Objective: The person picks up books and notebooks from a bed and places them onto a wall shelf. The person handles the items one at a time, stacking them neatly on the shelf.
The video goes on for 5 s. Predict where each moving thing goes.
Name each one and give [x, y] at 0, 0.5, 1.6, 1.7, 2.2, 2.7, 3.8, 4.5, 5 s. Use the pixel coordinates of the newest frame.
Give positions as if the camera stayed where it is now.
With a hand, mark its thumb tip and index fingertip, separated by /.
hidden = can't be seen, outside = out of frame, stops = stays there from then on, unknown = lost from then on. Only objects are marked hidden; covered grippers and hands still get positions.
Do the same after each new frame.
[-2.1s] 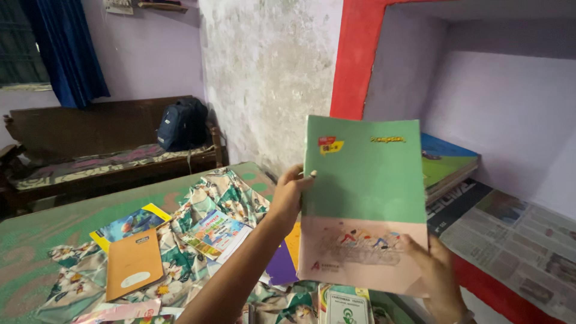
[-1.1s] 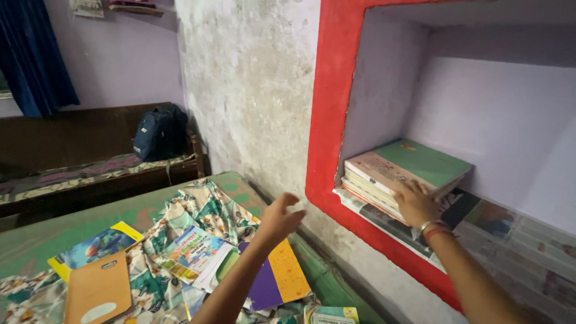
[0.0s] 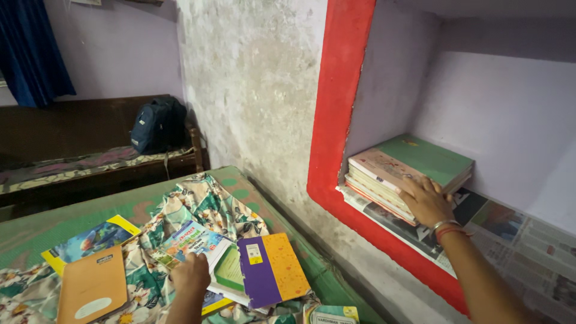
left hand: [201, 268]/[200, 263] [199, 268]/[198, 262] [182, 265]/[181, 260] [174, 267]/[173, 260] [151, 276]/[147, 266] [108, 315]/[107, 311] outside outside outside
right hand: [401, 194]/[404, 177] [399, 195]/[405, 176] [400, 196]/[400, 178] [389, 210]/[397, 183] [283, 262]/[283, 233] outside outside outside outside

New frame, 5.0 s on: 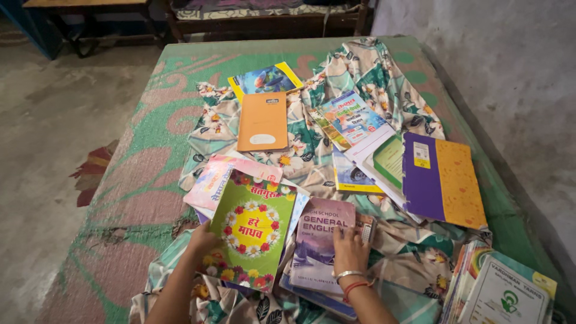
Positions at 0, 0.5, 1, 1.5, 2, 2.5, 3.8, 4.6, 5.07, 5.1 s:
green floral-cover book: [252, 230] [255, 223] [514, 81] hidden hidden hidden outside outside outside outside
left hand: [222, 239]/[218, 223] [230, 213]/[227, 204] [357, 87]/[358, 63] [524, 142]/[514, 93] [567, 152]/[560, 117] outside [527, 97]/[491, 103] [374, 149]/[349, 134] [377, 138]/[350, 131] [377, 139]/[350, 131]
right hand: [339, 260]/[338, 229] [342, 266]/[358, 221] [452, 188]/[502, 152] outside outside outside outside outside outside outside

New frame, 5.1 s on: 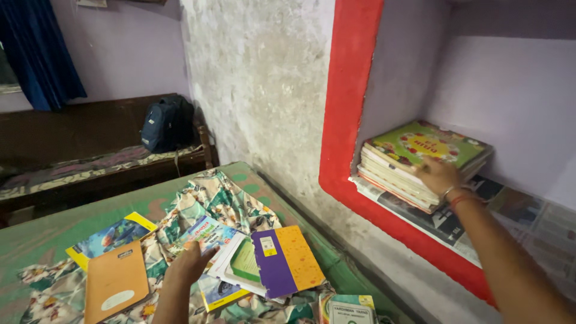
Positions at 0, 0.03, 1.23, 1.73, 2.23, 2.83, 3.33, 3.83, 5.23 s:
white lined notebook pages: [228, 264] [228, 264] [228, 264] [228, 264] [228, 264] [228, 264] [210, 246] [225, 248] outside
left hand: [216, 250]/[197, 252] [216, 250]/[197, 252] [209, 257]/[189, 253] [187, 305]/[173, 300] [156, 320]/[141, 304] [165, 311]/[149, 304] [177, 311]/[163, 307] [196, 297]/[184, 291] [145, 317]/[129, 317]
right hand: [414, 172]/[422, 159] [415, 172]/[421, 159] [418, 171]/[445, 169] [333, 281]/[330, 263] outside/[277, 308] [262, 304]/[264, 294] [258, 289]/[262, 289] [265, 268]/[266, 269] [284, 280]/[286, 270]

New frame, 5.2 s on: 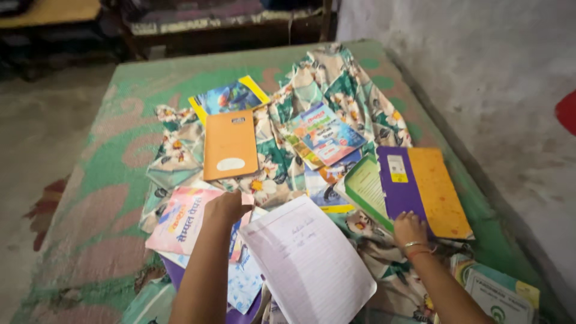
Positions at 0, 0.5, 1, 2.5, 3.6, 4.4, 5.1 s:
purple and orange notebook: [422, 192] [338, 217] [310, 253] [306, 268] [366, 240] hidden hidden
white lined notebook pages: [308, 263] [306, 274] [293, 308] outside hidden hidden hidden
left hand: [253, 208]/[238, 201] [261, 234]/[243, 238] [262, 255]/[255, 263] [266, 265]/[265, 260] [316, 226]/[314, 211] outside unknown
right hand: [400, 222]/[405, 211] [357, 262]/[347, 246] [328, 311]/[318, 296] [335, 281]/[357, 243] [415, 249]/[401, 246] unknown

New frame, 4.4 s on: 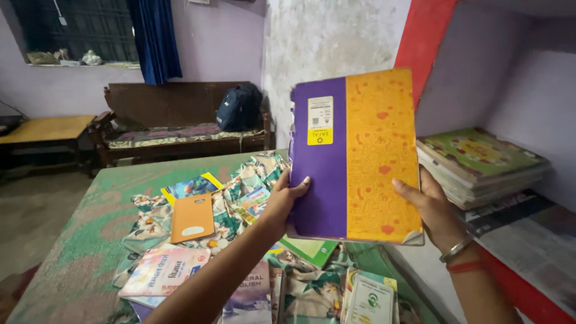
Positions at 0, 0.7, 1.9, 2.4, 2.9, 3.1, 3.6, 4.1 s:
purple and orange notebook: [355, 157] [368, 184] [357, 218] [360, 220] [356, 216] [356, 217] [351, 222] [350, 223]
left hand: [309, 179]/[308, 170] [308, 183]/[304, 162] [319, 191]/[311, 187] [323, 198]/[313, 184] [314, 192]/[302, 184] [315, 193]/[301, 182] [314, 200]/[308, 192] [311, 201]/[300, 190]
right hand: [396, 182]/[392, 160] [410, 191]/[415, 167] [397, 232]/[391, 212] [400, 226]/[396, 204] [401, 220]/[397, 203] [400, 222]/[397, 202] [393, 233]/[404, 203] [388, 235]/[405, 206]

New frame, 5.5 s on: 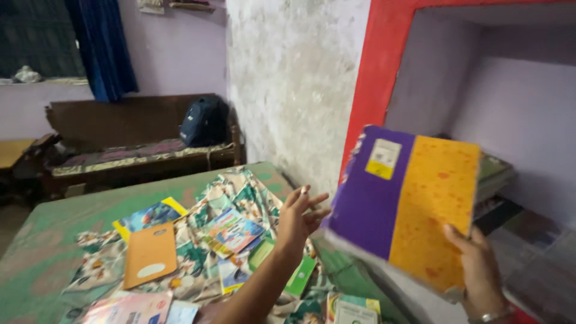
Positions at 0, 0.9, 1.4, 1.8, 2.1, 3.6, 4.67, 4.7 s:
purple and orange notebook: [405, 202] [450, 157] [449, 155] [447, 158] [444, 156] [468, 156] [440, 166] [440, 166]
left hand: [304, 194]/[309, 186] [284, 214]/[291, 211] [291, 219]/[296, 217] [310, 243]/[299, 233] [296, 259]/[286, 244] [245, 268]/[228, 249] [226, 275]/[230, 268] [224, 278]/[228, 270]
right hand: [449, 228]/[445, 217] [482, 168]/[478, 171] [471, 177]/[479, 187] [417, 186]/[427, 177] [429, 184]/[428, 172] [437, 179]/[440, 173] [312, 300]/[305, 283] [309, 304]/[302, 288]

